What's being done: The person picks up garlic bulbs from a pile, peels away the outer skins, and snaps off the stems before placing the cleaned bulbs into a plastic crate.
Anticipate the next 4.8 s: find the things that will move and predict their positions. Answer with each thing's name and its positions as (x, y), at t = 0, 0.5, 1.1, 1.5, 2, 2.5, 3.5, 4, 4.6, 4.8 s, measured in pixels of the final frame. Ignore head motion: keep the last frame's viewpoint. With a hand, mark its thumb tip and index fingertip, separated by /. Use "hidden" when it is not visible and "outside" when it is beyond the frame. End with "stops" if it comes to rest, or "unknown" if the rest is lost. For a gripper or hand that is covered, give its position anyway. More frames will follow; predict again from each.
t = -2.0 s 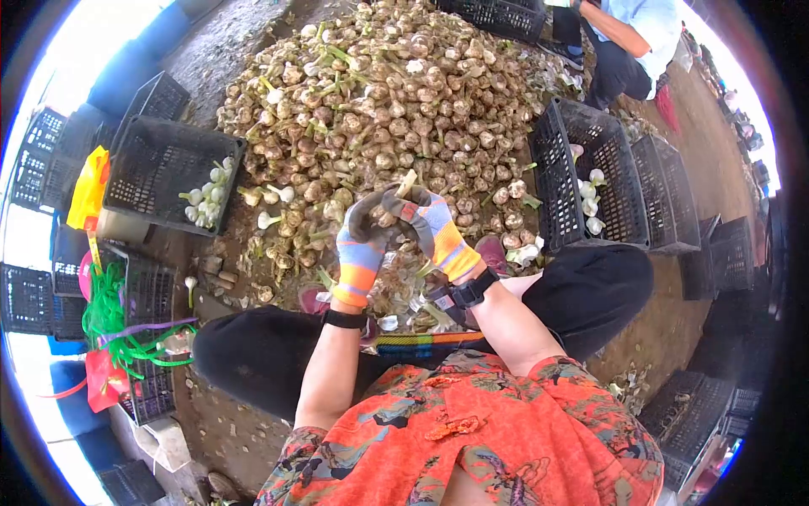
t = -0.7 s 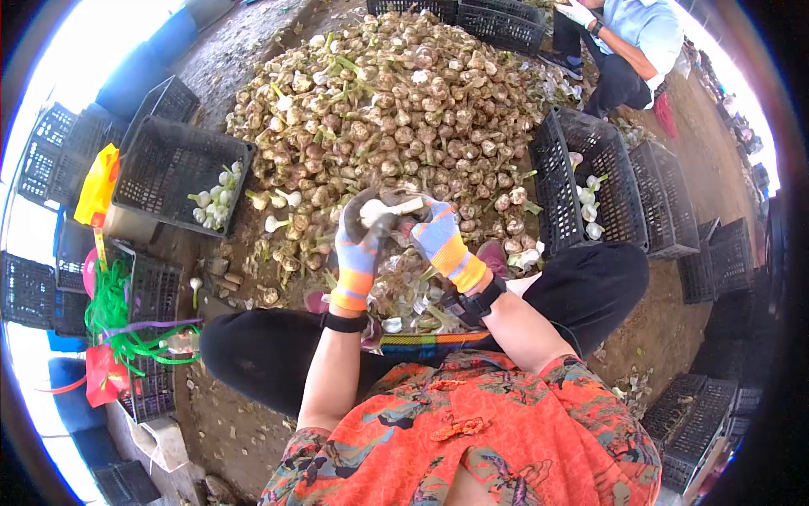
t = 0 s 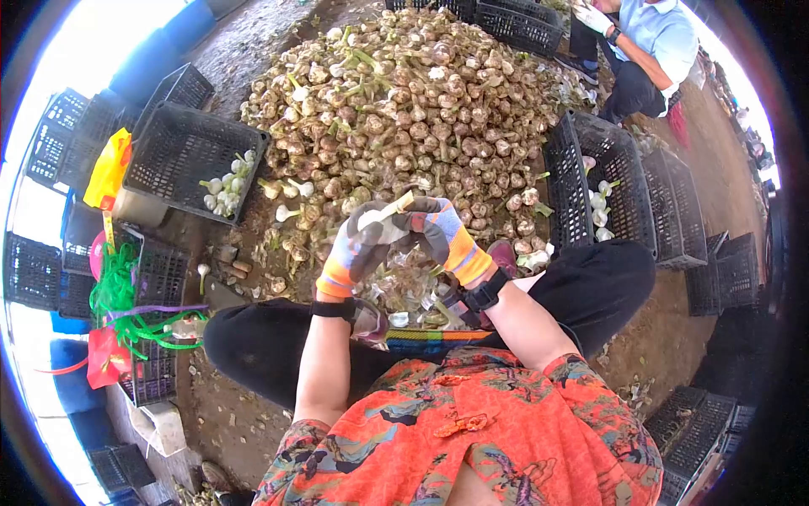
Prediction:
garlic bulb with pale green stem: (374, 224) (373, 240) (379, 243) (372, 233) (373, 220) (246, 186) (215, 177) stops
left hand: (388, 223)/(386, 207) (392, 255)/(375, 212) (399, 241)/(361, 191) (391, 234)/(354, 196) (359, 212)/(365, 198) (252, 200)/(275, 176) (394, 217)/(381, 188) (383, 200)/(380, 183) (391, 224)/(383, 189) (398, 227)/(367, 184)
right hand: (405, 224)/(396, 215) (416, 199)/(411, 190) (392, 237)/(389, 228) (400, 226)/(399, 220) (404, 222)/(414, 210) (442, 252)/(444, 246) (397, 195)/(397, 194) (413, 211)/(406, 197) (429, 195)/(423, 184) (402, 210)/(392, 190)

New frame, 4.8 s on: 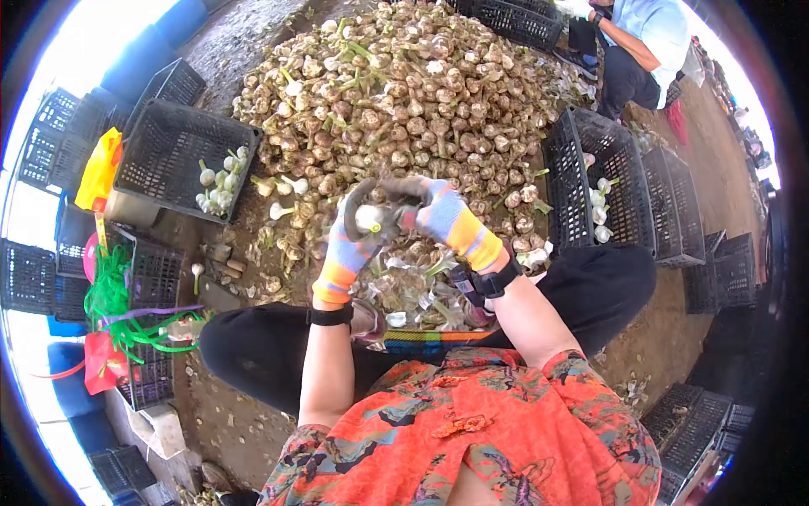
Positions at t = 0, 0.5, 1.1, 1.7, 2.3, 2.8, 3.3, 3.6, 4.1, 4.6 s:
garlic bulb with long thin stem: (369, 218) (347, 199) hidden hidden hidden hidden hidden hidden hidden hidden
large garlic bulb with stem: hidden hidden hidden (410, 231) (379, 216) (375, 210) (371, 207) (374, 220) (370, 225) (358, 199)
left hand: (396, 230)/(364, 184) (331, 204)/(339, 182) (333, 206)/(320, 197) (357, 220)/(353, 217) (395, 237)/(358, 180) (391, 225)/(351, 182) (385, 215)/(370, 189) (380, 235)/(355, 182) (393, 234)/(344, 182) (350, 212)/(340, 195)
right hand: (401, 212)/(391, 191) (425, 194)/(421, 183) (417, 231)/(414, 225) (408, 235)/(412, 218) (376, 209)/(374, 192) (401, 212)/(390, 195) (404, 215)/(392, 201) (430, 167)/(425, 161) (378, 218)/(381, 198) (393, 203)/(391, 192)

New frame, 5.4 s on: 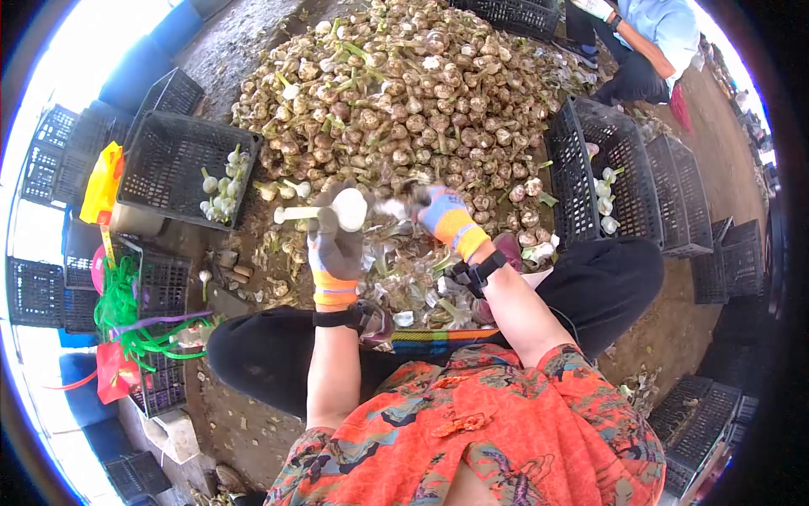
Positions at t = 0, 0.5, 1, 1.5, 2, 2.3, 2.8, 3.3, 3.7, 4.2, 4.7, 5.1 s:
large garlic bulb with stem: (349, 209) (484, 178) (601, 160) stops
garlic bulb with long stem: hidden hidden hidden hidden (356, 214) (379, 201) (376, 214) (369, 219) (358, 201) (355, 204) (370, 212) (364, 222)
left hand: (328, 212)/(335, 192) (351, 209)/(342, 198) (344, 216)/(327, 206) (342, 235)/(335, 227) (371, 228)/(346, 204) (351, 220)/(321, 202) (384, 227)/(366, 195) (382, 227)/(361, 200) (359, 218)/(334, 200) (354, 210)/(346, 190) (379, 225)/(366, 193) (389, 234)/(348, 180)
right hand: (412, 208)/(418, 197) (451, 214)/(443, 205) (395, 306)/(395, 298) (387, 262)/(384, 243) (386, 200)/(381, 190) (412, 181)/(403, 170) (394, 191)/(384, 183) (397, 203)/(384, 193) (402, 206)/(392, 188) (396, 212)/(386, 190) (413, 191)/(408, 180) (404, 206)/(395, 185)

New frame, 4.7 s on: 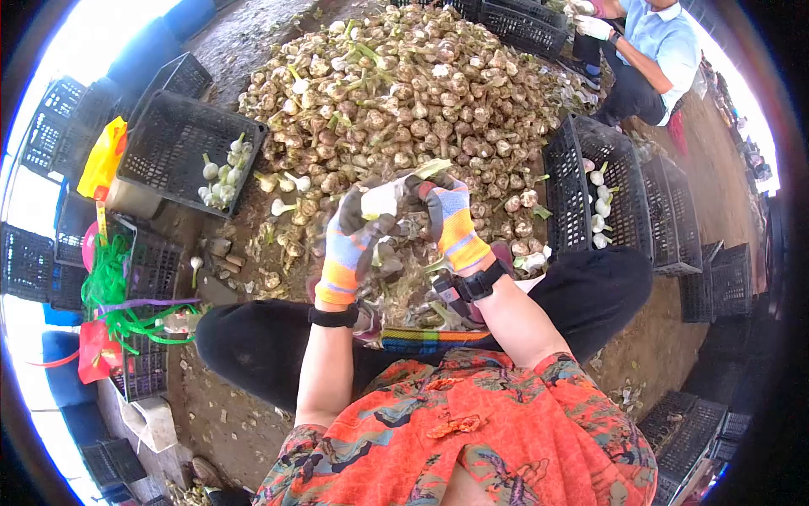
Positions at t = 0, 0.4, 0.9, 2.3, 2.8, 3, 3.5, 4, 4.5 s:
garlic bulb with long stem: (375, 202) (368, 213) (365, 209) hidden (210, 176) stops
left hand: (383, 216)/(372, 186) (393, 226)/(357, 170) (348, 201)/(360, 183) (336, 196)/(341, 194) (397, 212)/(374, 178) (403, 218)/(383, 185) (404, 220)/(382, 189) (401, 222)/(383, 188) (386, 205)/(383, 185)
right hand: (417, 189)/(413, 177) (407, 202)/(400, 182) (418, 184)/(415, 175) (419, 233)/(422, 223) (412, 186)/(411, 172) (394, 194)/(395, 182) (407, 205)/(406, 188) (418, 201)/(412, 190) (415, 206)/(412, 190)

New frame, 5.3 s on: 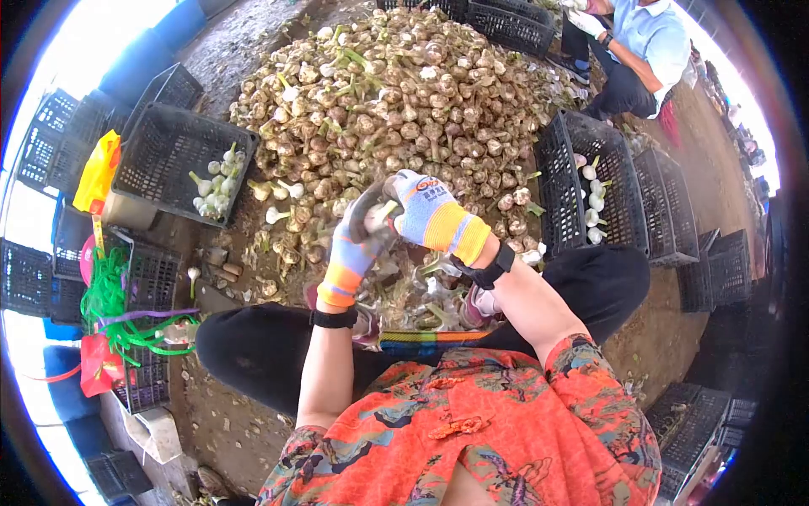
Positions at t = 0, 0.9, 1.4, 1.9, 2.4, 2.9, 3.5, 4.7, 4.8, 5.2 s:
small garlic bulb with short stem: (377, 219) (219, 184) hidden hidden hidden hidden hidden hidden hidden hidden
garlic bulb with short green stem: hidden hidden (382, 197) (368, 201) (367, 196) (367, 205) (366, 214) (363, 218) (370, 218) (362, 206)
left hand: (392, 231)/(376, 187) (246, 206)/(261, 188) (383, 212)/(369, 185) (382, 221)/(353, 187) (377, 216)/(353, 178) (380, 216)/(361, 181) (389, 228)/(364, 185) (391, 229)/(360, 180) (389, 230)/(365, 184) (376, 221)/(352, 187)
right hand: (393, 215)/(393, 198) (424, 226)/(424, 218) (402, 197)/(396, 185) (392, 195)/(384, 191) (398, 199)/(392, 190) (401, 200)/(393, 187) (391, 212)/(381, 191) (388, 216)/(384, 195) (388, 219)/(390, 200) (388, 208)/(387, 195)

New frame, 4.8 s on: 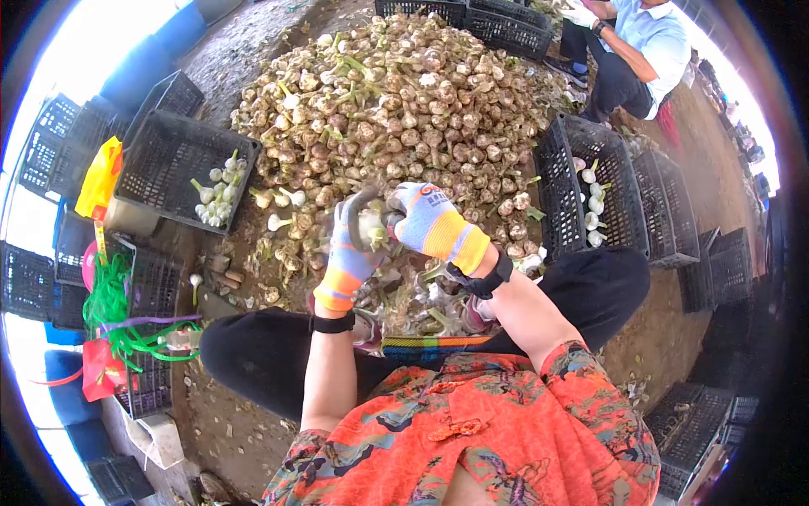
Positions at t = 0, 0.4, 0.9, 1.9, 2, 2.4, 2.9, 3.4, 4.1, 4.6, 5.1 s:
garlic bulb with short green stem: (372, 225) (364, 213) (369, 204) hidden hidden hidden hidden hidden hidden hidden hidden
garlic bulb with thick long stem: hidden hidden hidden hidden (421, 211) (387, 207) (390, 211) (384, 206) (378, 221) (383, 236) (366, 219)
left hand: (391, 237)/(367, 191) (377, 228)/(353, 194) (370, 214)/(353, 196) (353, 214)/(356, 212) (376, 214)/(385, 218) (396, 223)/(375, 186) (397, 229)/(378, 190) (389, 224)/(372, 186) (387, 233)/(375, 199) (403, 244)/(382, 199) (343, 209)/(353, 185)
right hand: (389, 225)/(391, 207) (389, 215)/(388, 202) (393, 210)/(392, 198) (432, 231)/(437, 222) (416, 225)/(421, 208) (404, 192)/(402, 185) (404, 200)/(402, 188) (412, 208)/(405, 190) (437, 186)/(431, 180) (393, 230)/(397, 215) (416, 194)/(415, 188)

